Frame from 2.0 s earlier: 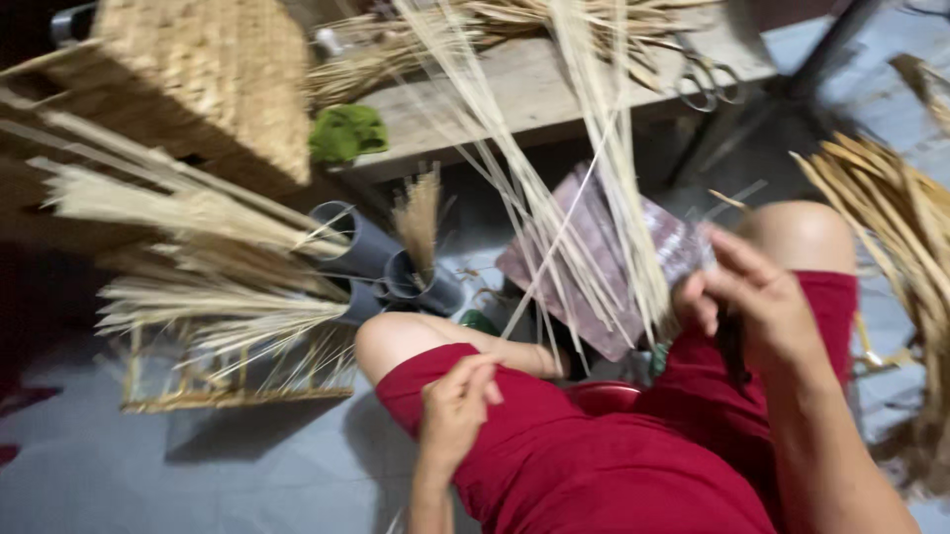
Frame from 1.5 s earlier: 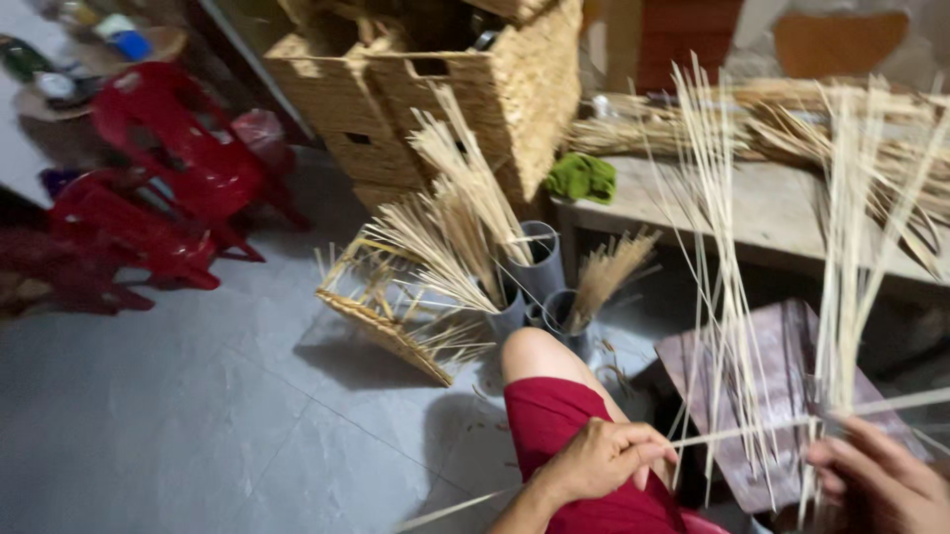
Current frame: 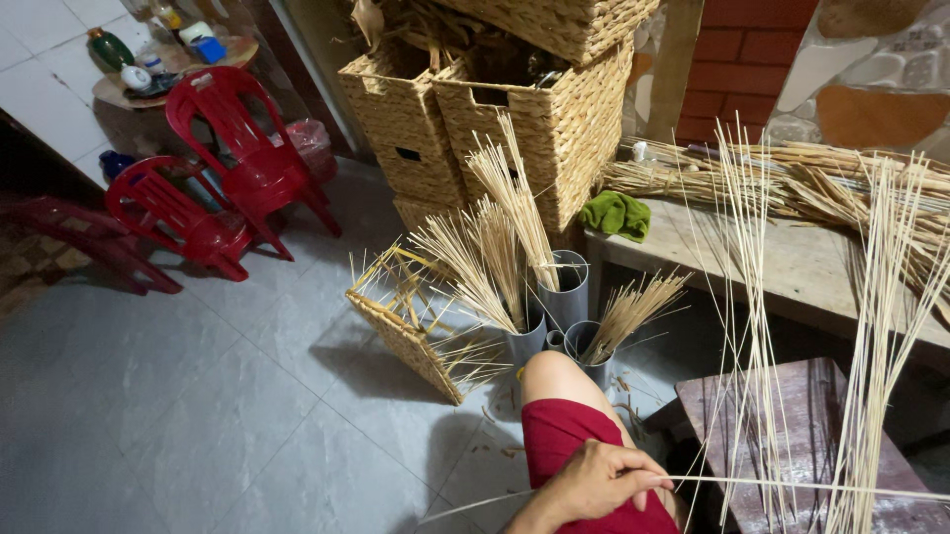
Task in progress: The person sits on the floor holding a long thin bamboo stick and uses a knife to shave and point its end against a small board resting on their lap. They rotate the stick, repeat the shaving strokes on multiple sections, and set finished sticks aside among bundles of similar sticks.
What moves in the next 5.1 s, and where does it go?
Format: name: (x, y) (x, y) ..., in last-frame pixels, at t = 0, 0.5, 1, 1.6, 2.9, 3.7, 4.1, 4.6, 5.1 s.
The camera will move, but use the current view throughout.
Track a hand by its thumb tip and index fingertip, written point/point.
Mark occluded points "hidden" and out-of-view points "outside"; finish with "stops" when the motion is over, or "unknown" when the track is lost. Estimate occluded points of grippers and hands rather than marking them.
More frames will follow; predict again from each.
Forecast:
black-handled knife: (917, 502) outside (758, 521) outside outside (755, 529) outside outside outside
long thin bamboo stick: (698, 478) (740, 471) (789, 471) (757, 503) (784, 498) (773, 477) (784, 518) (821, 489) (867, 522)
left hand: (658, 478)/(665, 483) (673, 484)/(684, 486) (654, 486)/(670, 484) (633, 489)/(648, 488) (604, 478)/(617, 478) (611, 489)/(626, 487) (591, 499)/(605, 499) (615, 494)/(632, 492) (632, 511)/(646, 514)
right hand: (883, 460)/(884, 419) outside/(809, 495) (749, 513)/(732, 474) outside outside/(913, 502) (752, 519)/(739, 479) outside/(948, 520) (806, 533)/(789, 487) outside/(874, 513)

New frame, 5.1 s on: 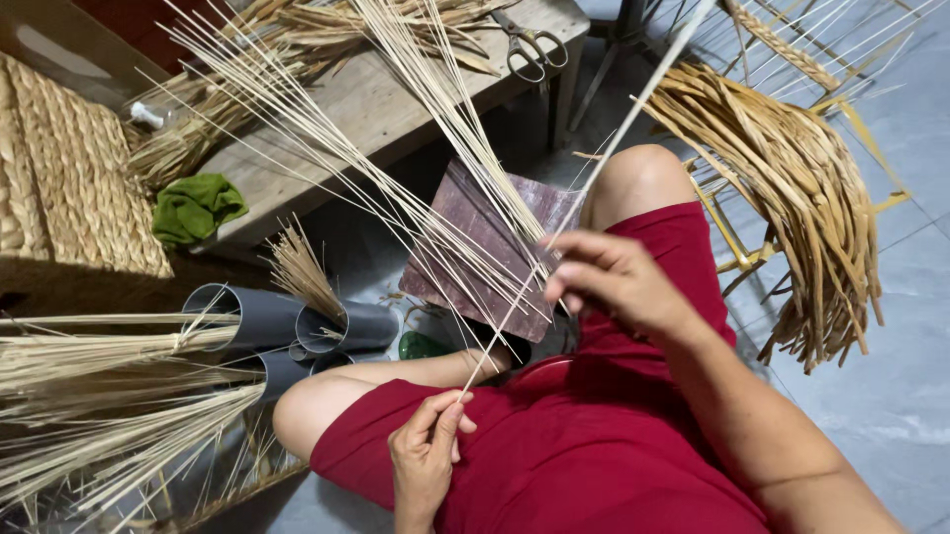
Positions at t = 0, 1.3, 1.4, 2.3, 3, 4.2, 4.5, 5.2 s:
black-handled knife: (582, 282) (508, 304) (506, 300) (477, 262) (538, 178) (543, 184) (546, 180) (535, 166)
long thin bamboo stick: (546, 252) (427, 199) (421, 194) (406, 186) hidden hidden hidden hidden
left hand: (456, 405)/(466, 392) (535, 358)/(535, 361) (531, 354)/(534, 353) (507, 294)/(508, 280) (434, 255)/(379, 242) (404, 199)/(392, 186) (420, 187)/(378, 193) (398, 213)/(361, 190)
right hand: (568, 272)/(543, 245) (478, 302)/(468, 280) (475, 298)/(467, 274) (441, 257)/(435, 234) (506, 167)/(519, 153) (512, 166)/(519, 167) (512, 158)/(516, 157) (503, 146)/(503, 151)

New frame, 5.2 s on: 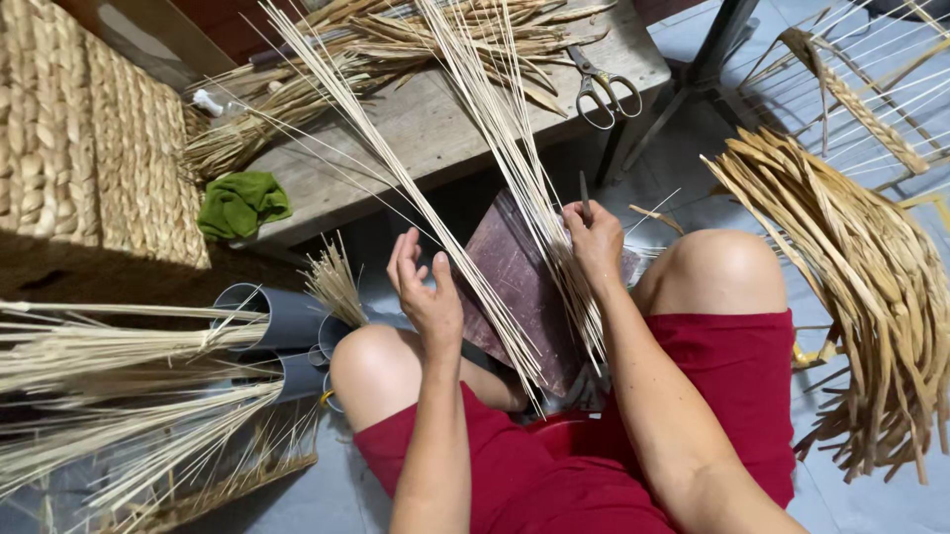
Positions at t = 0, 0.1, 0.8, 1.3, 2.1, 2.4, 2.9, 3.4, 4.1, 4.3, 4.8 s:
black-handled knife: (588, 212) (586, 209) (547, 255) (558, 276) (533, 303) (573, 277) (664, 212) (686, 225) (609, 252) (665, 225) (727, 197)
long thin bamboo stick: hidden hidden (435, 148) (406, 258) (502, 256) (542, 235) (482, 298) (435, 315) (499, 290) (491, 297) (455, 290)
left hand: (441, 241)/(407, 213) (439, 242)/(413, 215) (481, 234)/(473, 195) (411, 297)/(415, 260) (462, 329)/(463, 308) (463, 322)/(472, 315) (389, 366)/(399, 357) (398, 356)/(407, 349) (445, 345)/(449, 329) (421, 353)/(424, 342) (402, 357)/(406, 346)
right hand: (557, 188)/(557, 191) (554, 185)/(554, 188) (514, 260)/(507, 256) (549, 245)/(520, 221) (502, 283)/(479, 291) (546, 243)/(518, 246) (655, 170)/(626, 171) (679, 177)/(648, 148) (592, 221)/(565, 210) (656, 181)/(629, 169) (732, 145)/(711, 119)

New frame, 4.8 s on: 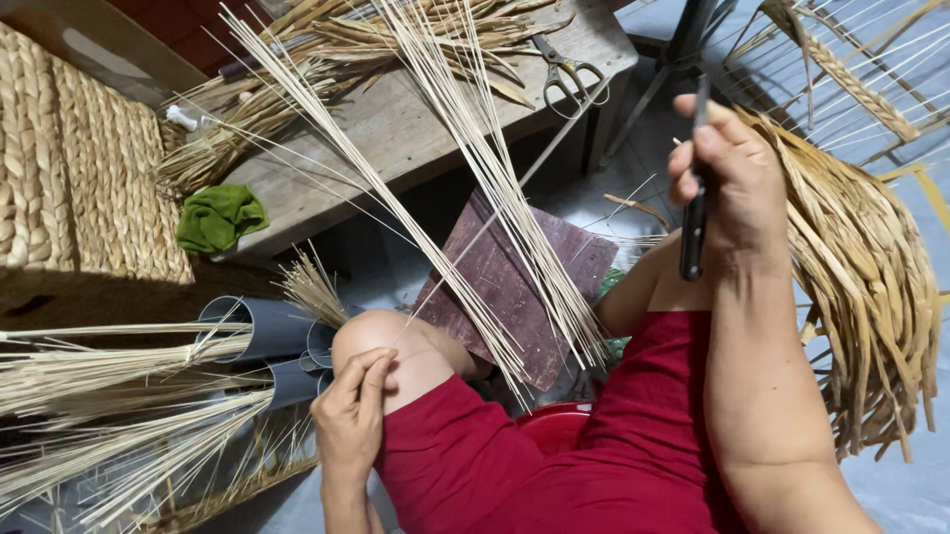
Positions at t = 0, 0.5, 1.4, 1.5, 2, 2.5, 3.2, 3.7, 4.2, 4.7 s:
black-handled knife: (698, 181) (544, 279) (729, 183) (731, 184) (533, 294) (635, 225) (698, 201) (526, 302) (685, 197) (561, 279)
long thin bamboo stick: (433, 291) (477, 285) (459, 283) (434, 301) (474, 288) (467, 296) (418, 291) (462, 292) (477, 294) (466, 287)
left hand: (383, 360)/(388, 349) (425, 350)/(430, 339) (398, 353)/(406, 346) (401, 351)/(408, 342) (429, 343)/(435, 336) (413, 348)/(421, 341) (395, 336)/(404, 328) (425, 337)/(432, 332) (421, 342)/(431, 337) (431, 330)/(440, 326)
right hand: (698, 128)/(677, 102) (522, 260)/(496, 251) (740, 124)/(725, 98) (744, 128)/(724, 102) (512, 283)/(486, 263) (623, 189)/(603, 165) (705, 148)/(688, 115) (498, 282)/(473, 262) (684, 155)/(672, 129) (542, 269)/(518, 241)

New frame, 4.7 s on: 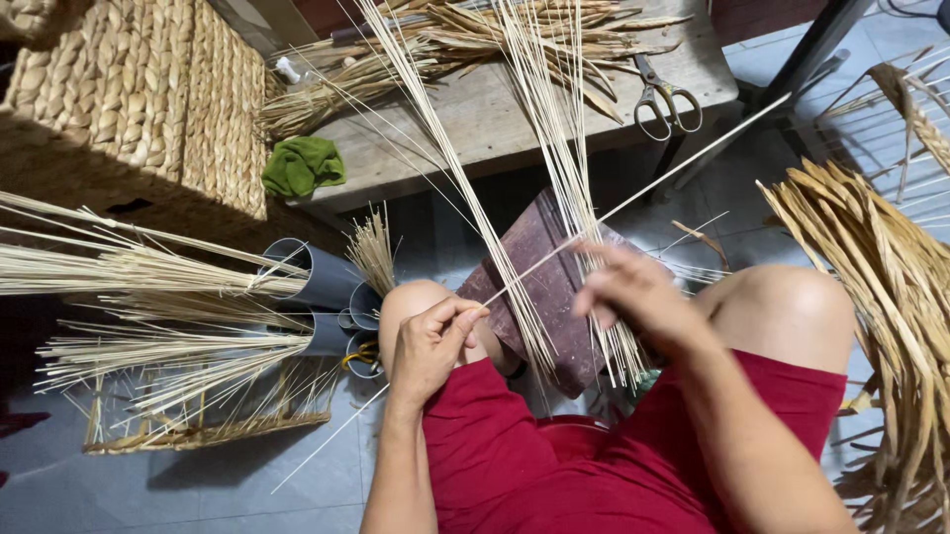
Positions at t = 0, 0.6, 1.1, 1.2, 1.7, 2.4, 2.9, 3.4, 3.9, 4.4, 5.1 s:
black-handled knife: (612, 294) (651, 271) (815, 236) (814, 235) (727, 226) (642, 323) (575, 372) (613, 290) (604, 293) (619, 273) (775, 216)
long thin bamboo stick: (517, 280) (523, 287) (494, 290) (485, 275) (467, 270) (391, 281) (303, 295) (553, 292) (585, 263) (594, 247) (506, 289)
left hand: (474, 314)/(483, 312) (478, 319)/(487, 317) (456, 320)/(466, 318) (446, 317)/(457, 314) (440, 311)/(448, 302) (90, 366)/(99, 365) (247, 327)/(247, 326) (568, 346)/(577, 333) (529, 315)/(539, 310) (462, 342)/(471, 331) (373, 353)/(385, 341)
right hand: (595, 280)/(576, 249) (640, 236)/(626, 213) (842, 175)/(839, 154) (844, 171)/(838, 156) (736, 172)/(722, 148) (616, 290)/(593, 279) (558, 364)/(524, 339) (606, 270)/(587, 255) (595, 273)/(576, 255) (616, 256)/(602, 240) (778, 189)/(770, 166)

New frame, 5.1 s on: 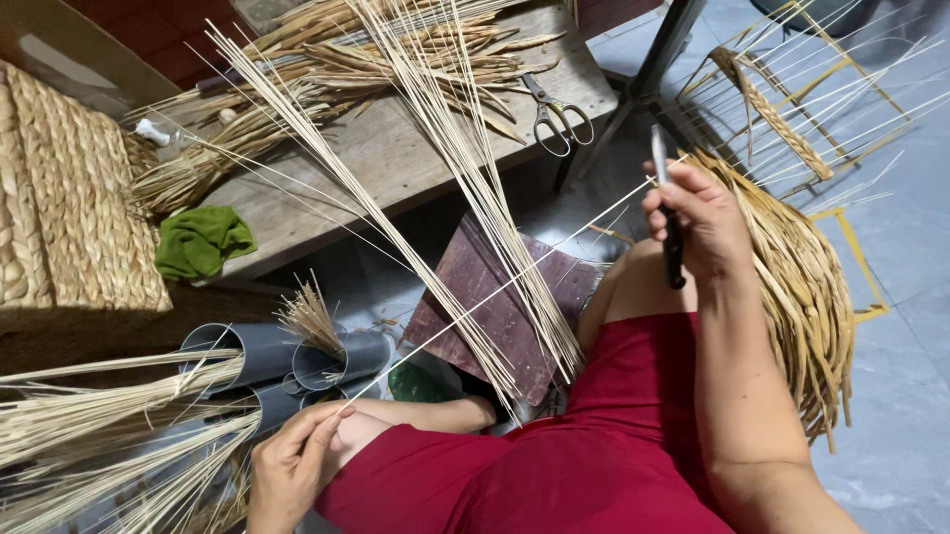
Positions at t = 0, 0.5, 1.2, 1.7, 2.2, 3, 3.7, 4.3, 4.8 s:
black-handled knife: (667, 208) (556, 299) (563, 268) (524, 292) (544, 274) (575, 294) (643, 236) (518, 327) (633, 232)
long thin bamboo stick: (453, 323) (416, 321) (470, 302) (466, 317) (460, 316) (454, 328) (419, 367) (459, 336) (415, 353)
left hand: (333, 419)/(342, 403) (377, 385)/(384, 368) (383, 398)/(392, 383) (448, 354)/(457, 340) (437, 354)/(445, 340) (446, 350)/(457, 341) (404, 386)/(414, 379) (446, 358)/(455, 348) (397, 376)/(406, 367)
right hand: (664, 185)/(654, 164) (537, 295)/(514, 257) (553, 248)/(539, 232) (517, 281)/(499, 251) (538, 257)/(526, 221) (562, 273)/(548, 240) (639, 212)/(625, 191) (496, 314)/(474, 300) (629, 207)/(619, 185)

